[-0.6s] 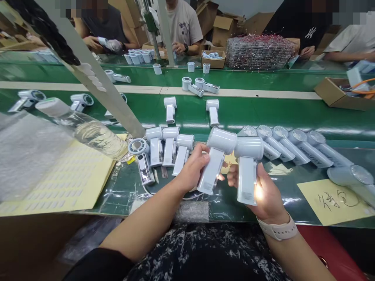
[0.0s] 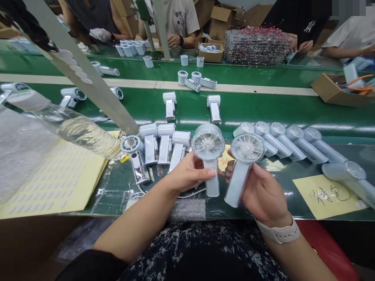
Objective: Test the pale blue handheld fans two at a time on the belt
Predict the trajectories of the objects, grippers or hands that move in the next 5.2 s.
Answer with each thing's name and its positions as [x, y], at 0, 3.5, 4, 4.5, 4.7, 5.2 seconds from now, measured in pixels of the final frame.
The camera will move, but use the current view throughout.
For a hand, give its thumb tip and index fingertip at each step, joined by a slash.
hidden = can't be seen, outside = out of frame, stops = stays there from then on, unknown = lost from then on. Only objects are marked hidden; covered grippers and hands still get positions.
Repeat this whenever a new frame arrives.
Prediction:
pale blue handheld fan: [209, 156] [302, 177] [356, 172] hidden hidden hidden
pale blue handheld fan: [243, 164] [319, 163] outside hidden hidden hidden
pale blue handheld fan: [214, 108] [214, 108] [214, 108] [221, 99] [189, 98] [154, 128]
left hand: [219, 174]/[220, 157] [192, 141]/[188, 128] [189, 141]/[187, 129] [195, 147]/[191, 131] [195, 146]/[190, 131] [179, 124]/[195, 125]
right hand: [250, 159]/[236, 161] [315, 182]/[330, 150] [374, 173]/[372, 165] [226, 112]/[228, 108] [202, 116]/[205, 111] [191, 153]/[195, 144]

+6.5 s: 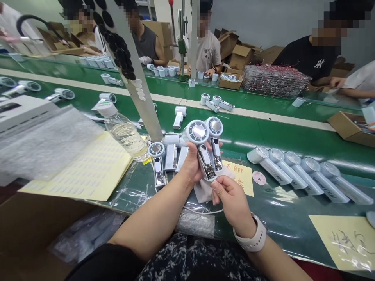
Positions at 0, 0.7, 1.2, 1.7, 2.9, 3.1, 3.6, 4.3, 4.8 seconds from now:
pale blue handheld fan: [215, 140] [218, 139] [239, 146] [283, 170] [271, 175] [274, 175] [275, 175] [276, 179] [277, 179]
pale blue handheld fan: [202, 146] [203, 147] [226, 155] [240, 148] [243, 150] [248, 154] [246, 155] [246, 155] [258, 164]
white charging cable: [208, 213] [210, 214] [215, 205] stops
left hand: [189, 142]/[209, 152] [187, 149]/[211, 157] [221, 167]/[230, 160] [232, 169]/[229, 151] [233, 164]/[231, 155] [237, 170]/[234, 160] [237, 168]/[233, 158] [240, 169]/[230, 157] [236, 167]/[232, 163]
right hand: [211, 178]/[213, 191] [220, 173]/[220, 190] [239, 181]/[238, 166] [259, 184]/[253, 172] [256, 183]/[247, 182] [259, 184]/[250, 182] [261, 182]/[247, 178] [271, 180]/[253, 184] [281, 177]/[255, 177]

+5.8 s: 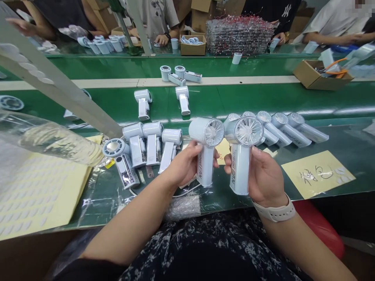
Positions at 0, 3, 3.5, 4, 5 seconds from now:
pale blue handheld fan: [243, 148] [323, 151] [287, 153] [359, 144] hidden
pale blue handheld fan: [206, 146] [183, 172] [273, 140] [337, 143] hidden
pale blue handheld fan: [183, 99] [183, 99] [183, 99] [183, 99] [154, 98]
pale blue handheld fan: [143, 102] [143, 102] [143, 102] [143, 102] [133, 105]
left hand: [206, 145]/[210, 145] [182, 192]/[213, 155] [231, 153]/[224, 130] [182, 135]/[179, 128] [180, 135]/[176, 124]
right hand: [250, 144]/[239, 143] [298, 162]/[282, 135] [270, 163]/[293, 125] [336, 147]/[355, 137] [181, 115]/[187, 113]

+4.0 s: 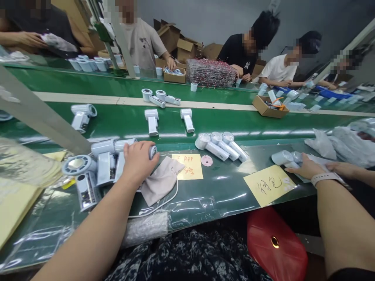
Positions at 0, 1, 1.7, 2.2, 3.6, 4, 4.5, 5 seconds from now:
pale blue handheld fan: [187, 119] [153, 121] [90, 156] [93, 152] [77, 149] [54, 151] [81, 153] [176, 158]
pale blue handheld fan: [152, 121] [137, 125] hidden [20, 171] hidden hidden hidden [106, 161]
white charging cable: [161, 205] [161, 205] [161, 205] [161, 217] [146, 218] [146, 218] [157, 220] [154, 209]
left hand: [156, 153]/[155, 147] [154, 154]/[150, 143] [130, 149]/[146, 147] [117, 144]/[143, 147] [85, 147]/[133, 155] [84, 149]/[136, 159] [107, 145]/[142, 148] [159, 155]/[171, 158]
right hand: [283, 162]/[294, 154] [159, 134]/[165, 132] [177, 160]/[175, 167] [164, 176]/[170, 177] [147, 185]/[154, 195] [153, 176]/[161, 191] [168, 178]/[168, 184] [186, 175]/[191, 162]

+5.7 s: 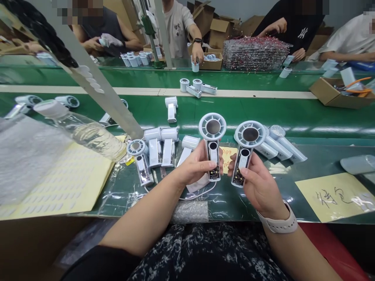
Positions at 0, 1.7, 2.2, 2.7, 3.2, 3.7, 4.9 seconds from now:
pale blue handheld fan: [246, 148] [245, 158] [248, 157] [253, 166] [260, 165] [261, 166] hidden
pale blue handheld fan: [213, 140] [213, 144] [219, 149] [215, 156] [219, 153] [226, 154] hidden
left hand: [219, 164]/[219, 143] [220, 159]/[219, 148] [210, 150]/[211, 149] [222, 168]/[226, 161] [219, 160]/[226, 147] [220, 167]/[224, 146] [201, 208]/[190, 152]
right hand: [239, 164]/[236, 155] [244, 166]/[235, 163] [252, 156]/[238, 155] [254, 159]/[242, 168] [270, 159]/[250, 157] [266, 158]/[255, 154] unknown

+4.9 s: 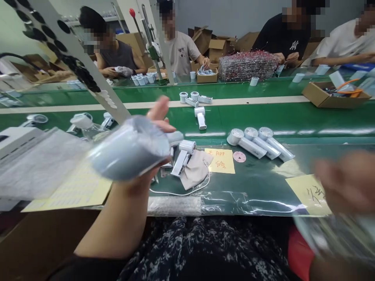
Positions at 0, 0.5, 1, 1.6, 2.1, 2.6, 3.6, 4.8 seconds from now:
pale blue handheld fan: hidden [323, 153] [311, 163] [243, 170] [354, 147] hidden hidden hidden
pale blue handheld fan: [134, 148] [96, 132] [93, 139] [230, 161] [332, 146] hidden hidden hidden
pale blue handheld fan: [200, 117] [200, 117] [200, 117] [200, 117] [200, 117] [200, 117] [153, 116] [79, 124]
pale blue handheld fan: [183, 157] [183, 157] [183, 157] [183, 157] [183, 157] [183, 157] [179, 142] [172, 139]
left hand: [164, 169]/[165, 142] [99, 143]/[137, 140] [137, 151]/[136, 130] [239, 169]/[231, 141] [166, 175]/[174, 164] [187, 160]/[182, 158] [172, 133]/[185, 134] [161, 133]/[183, 138]

